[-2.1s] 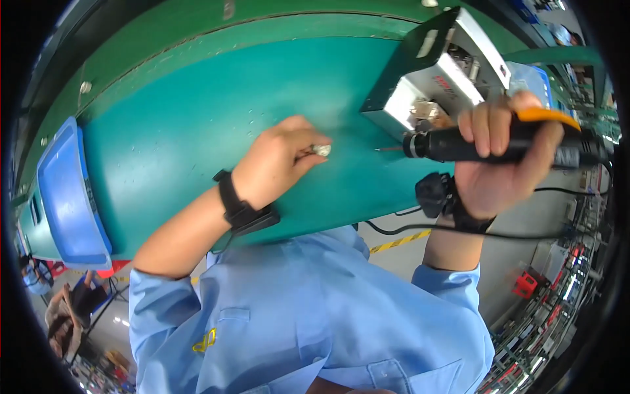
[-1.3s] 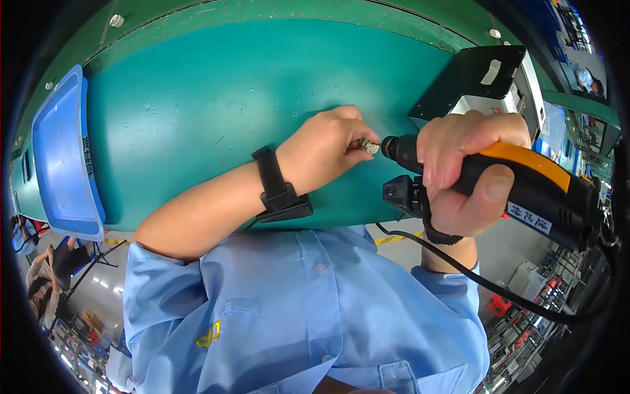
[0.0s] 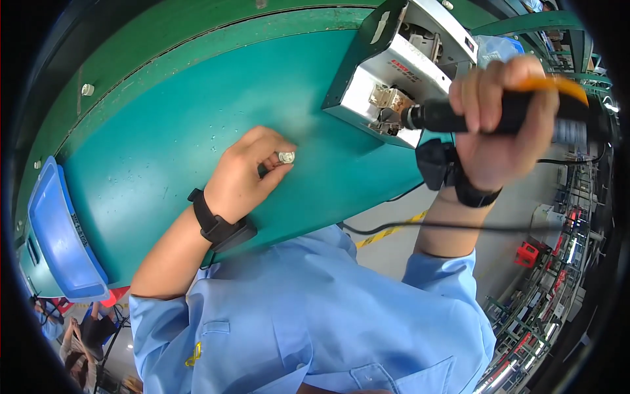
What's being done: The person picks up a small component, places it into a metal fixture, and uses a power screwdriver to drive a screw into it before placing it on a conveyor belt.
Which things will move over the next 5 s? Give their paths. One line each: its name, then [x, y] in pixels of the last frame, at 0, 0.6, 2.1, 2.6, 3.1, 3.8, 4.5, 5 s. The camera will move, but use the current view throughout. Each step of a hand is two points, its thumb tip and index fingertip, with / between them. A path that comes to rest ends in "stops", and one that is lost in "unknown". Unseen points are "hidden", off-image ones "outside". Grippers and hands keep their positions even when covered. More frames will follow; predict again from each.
black and orange power screwdriver: [507, 113] [398, 154] [523, 190] [514, 143] [436, 148] [363, 167] [525, 166] [506, 103]
small white and metal component: [285, 157] [314, 148] outside stops
small white and metal component: [88, 90] [88, 90] [178, 69] [285, 151] [284, 155] [272, 161] [287, 161] [297, 161]
left hand: [288, 165]/[291, 152] [293, 165]/[293, 149] [192, 78]/[187, 66] [285, 158]/[289, 144] [300, 164]/[304, 149] [301, 167]/[304, 153] stops
right hand: [564, 106]/[508, 65] [476, 176]/[381, 95] [572, 233]/[553, 148] [561, 151]/[508, 94] [529, 173]/[448, 97] [392, 205]/[352, 128] [593, 222]/[574, 135] [555, 84]/[499, 48]

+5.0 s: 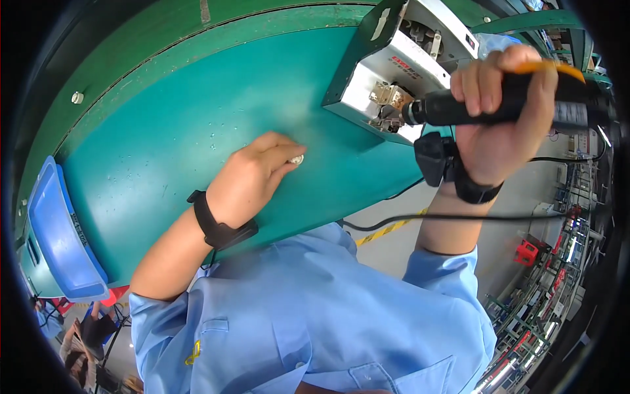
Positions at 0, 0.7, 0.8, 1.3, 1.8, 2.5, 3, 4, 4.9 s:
black and orange power screwdriver: [507, 101] [380, 172] [378, 176] [352, 187] [462, 174] [526, 171] [512, 127] [363, 152] [514, 154]
small white and metal component: [296, 159] [331, 154] [333, 154] [348, 155] [291, 23] outside stops
small white and metal component: [78, 98] [78, 98] [78, 98] [78, 98] [78, 98] [229, 126] [274, 150] [289, 155] [289, 154]
left hand: [295, 165]/[300, 153] [299, 169]/[304, 153] [300, 169]/[303, 155] [302, 167]/[307, 152] [246, 43]/[238, 31] [234, 131]/[239, 115] [272, 160]/[279, 142] [297, 164]/[300, 149] [293, 165]/[294, 152]
right hand: [556, 83]/[500, 46] [430, 198]/[367, 111] [426, 220]/[369, 123] [385, 245]/[351, 152] [549, 242]/[521, 150] [579, 227]/[563, 142] [563, 128]/[511, 76] [372, 159]/[343, 102] [579, 196]/[545, 116]

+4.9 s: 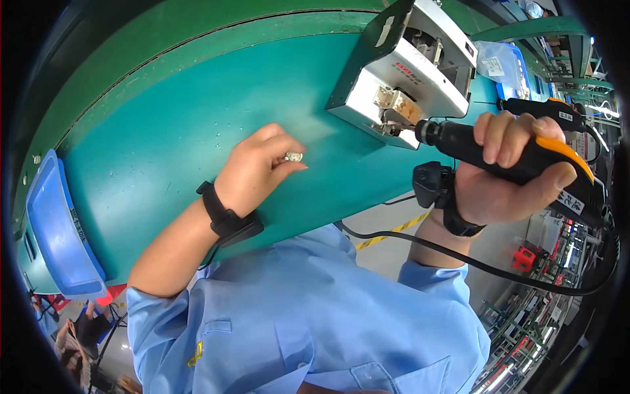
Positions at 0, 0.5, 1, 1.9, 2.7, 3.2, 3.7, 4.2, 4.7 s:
black and orange power screwdriver: [512, 158] [494, 87] [403, 162] [462, 203] [482, 204] [493, 205] [521, 152] [495, 86] [413, 172]
small white and metal component: [293, 157] [292, 159] [311, 156] [305, 80] outside stops
small white and metal component: [36, 159] [36, 159] [36, 159] [36, 159] [171, 150] [255, 152] [305, 160] [299, 162] [299, 161]
left hand: [297, 167]/[299, 154] [291, 166]/[298, 152] [299, 167]/[304, 152] [275, 101]/[271, 90] [64, 103]/[67, 101] [290, 154]/[291, 137] [301, 170]/[306, 157] [298, 173]/[306, 158] [304, 172]/[309, 156]
right hand: [575, 196]/[542, 121] [545, 72]/[493, 47] [478, 204]/[390, 113] [529, 239]/[510, 174] [482, 164]/[462, 142] [514, 216]/[507, 167] [557, 161]/[530, 114] [536, 67]/[492, 46] [466, 207]/[403, 127]

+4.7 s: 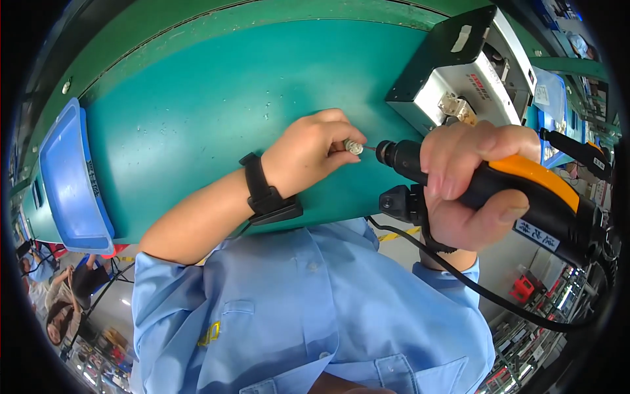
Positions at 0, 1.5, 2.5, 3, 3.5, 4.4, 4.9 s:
black and orange power screwdriver: [492, 189] [557, 174] [463, 200] [504, 215] [523, 227] [564, 241] [561, 184]
small white and metal component: [353, 147] [344, 145] [364, 150] [365, 123] outside stops
small white and metal component: [66, 87] [66, 87] [66, 87] [66, 87] [109, 87] [330, 134] [334, 140]
left hand: [351, 158]/[360, 143] [349, 154]/[357, 144] [354, 160]/[367, 146] [350, 130]/[350, 119] [137, 3]/outside [342, 147]/[345, 133] [344, 149]/[348, 140]
right hand: [531, 232]/[487, 143] [593, 188]/[572, 136] [480, 219]/[453, 148] [551, 272]/[547, 198] [555, 253]/[546, 203] [583, 277]/[588, 222] [588, 197]/[567, 144]

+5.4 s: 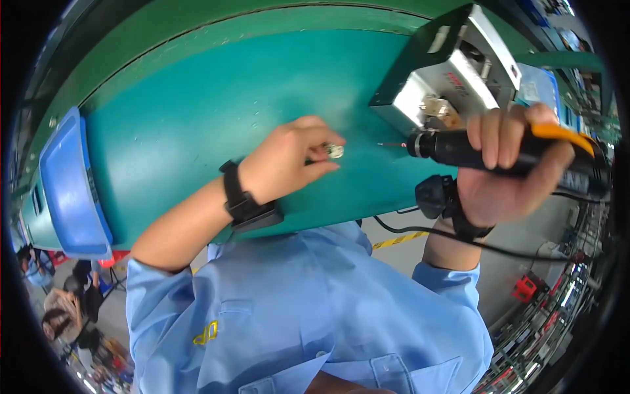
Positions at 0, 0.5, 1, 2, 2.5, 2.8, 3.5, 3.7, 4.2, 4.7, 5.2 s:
black and orange power screwdriver: [512, 155] [438, 159] [426, 165] [544, 129] [456, 173] [429, 181] [495, 211] [485, 196] [482, 205] [480, 212] [557, 191]
small white and metal component: [335, 151] [335, 150] [341, 151] [332, 155] [344, 154] [349, 156] [330, 60] outside stops
small white and metal component: [52, 122] [52, 122] [52, 122] [52, 122] [52, 122] [52, 122] [52, 122] [52, 122] [97, 116] [310, 130] [321, 140]
left hand: [332, 159]/[339, 145] [333, 160]/[340, 146] [337, 159]/[341, 147] [333, 160]/[339, 149] [337, 165]/[348, 150] [337, 165]/[348, 151] [307, 77]/[304, 64] [206, 2]/outside [106, 56]/[108, 56] [342, 122]/[334, 114] [327, 148]/[330, 142]
right hand: [572, 150]/[535, 111] [441, 162]/[423, 98] [401, 167]/[396, 113] [584, 129]/[552, 94] [510, 208]/[455, 130] [457, 196]/[424, 133] [562, 264]/[556, 198] [546, 238]/[536, 167] [538, 177]/[523, 154] [556, 207]/[538, 189] [591, 212]/[579, 156]

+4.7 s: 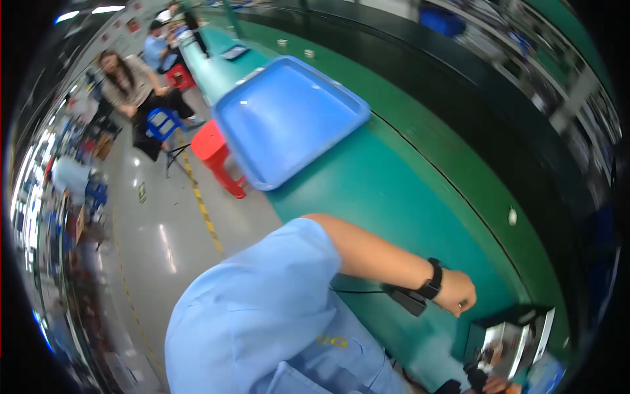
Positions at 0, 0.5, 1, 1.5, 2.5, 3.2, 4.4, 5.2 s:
black and orange power screwdriver: [484, 384] [519, 393] [528, 375] [505, 365] [500, 353] [525, 373] [490, 352] [494, 364]
small white and metal component: [463, 304] [447, 312] [447, 317] [445, 320] [444, 320] [446, 325] [442, 325] [496, 194]
left hand: [455, 311]/[456, 304] [438, 315]/[441, 314] [436, 321]/[442, 318] [434, 324]/[445, 321] [436, 325]/[445, 322] [434, 325]/[443, 322] [434, 328]/[445, 328] [465, 147]/[467, 139]

